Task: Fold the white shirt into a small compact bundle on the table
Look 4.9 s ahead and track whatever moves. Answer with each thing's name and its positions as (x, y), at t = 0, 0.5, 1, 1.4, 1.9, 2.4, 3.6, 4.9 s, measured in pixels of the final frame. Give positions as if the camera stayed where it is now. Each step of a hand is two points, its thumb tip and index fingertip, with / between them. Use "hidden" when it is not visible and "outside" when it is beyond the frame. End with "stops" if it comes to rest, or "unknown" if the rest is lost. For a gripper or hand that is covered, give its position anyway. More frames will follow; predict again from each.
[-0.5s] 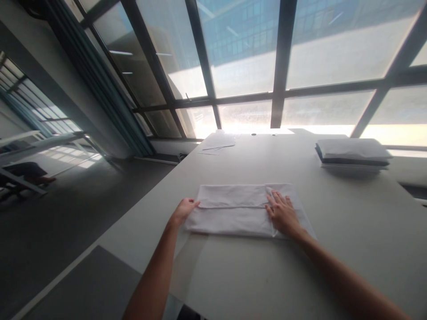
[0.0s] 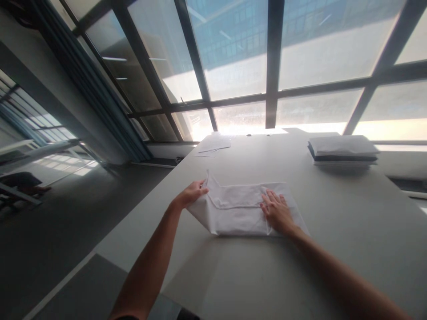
white shirt: (247, 209) (259, 210) (260, 209) (260, 209) (260, 210) (258, 209) (263, 208) (239, 206)
left hand: (210, 192)/(211, 189) (256, 205)/(253, 198) (258, 197)/(255, 188) (258, 210)/(258, 193) (258, 228)/(257, 208) (236, 196)/(236, 187) (259, 198)/(260, 187) unknown
right hand: (262, 204)/(262, 195) (261, 204)/(261, 194) (264, 204)/(261, 194) (265, 205)/(262, 193) (264, 204)/(262, 193) (247, 223)/(241, 207) (288, 202)/(289, 201) (226, 202)/(225, 198)

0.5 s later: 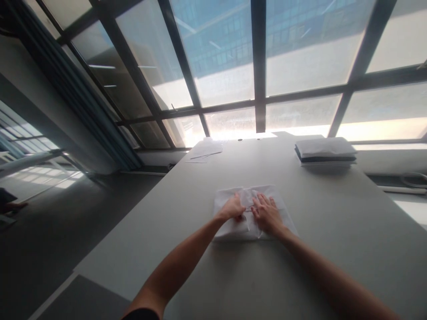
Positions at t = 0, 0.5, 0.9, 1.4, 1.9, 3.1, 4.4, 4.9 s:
white shirt: (251, 213) (252, 212) (253, 213) (252, 214) (251, 213) (255, 211) (231, 211) (231, 214)
left hand: (248, 209)/(245, 202) (250, 201)/(247, 192) (250, 214)/(250, 197) (251, 233)/(249, 212) (228, 201)/(229, 192) (251, 201)/(252, 190) unknown
right hand: (253, 207)/(253, 198) (256, 207)/(253, 197) (257, 208)/(254, 197) (256, 208)/(253, 197) (239, 228)/(234, 212) (279, 204)/(279, 203) (218, 208)/(217, 204) (232, 200)/(232, 191)

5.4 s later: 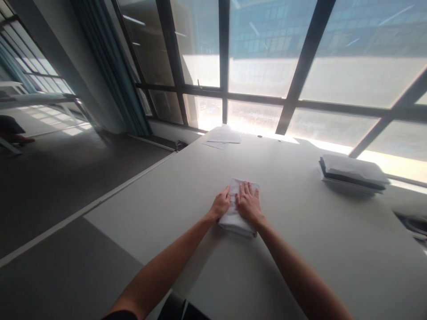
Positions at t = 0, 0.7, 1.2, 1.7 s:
left hand: (230, 193)/(232, 185) (220, 222)/(227, 205) (231, 201)/(237, 191) (241, 183)/(243, 181)
right hand: (237, 194)/(241, 184) (238, 188)/(239, 182) (233, 203)/(235, 190) (222, 233)/(220, 213)

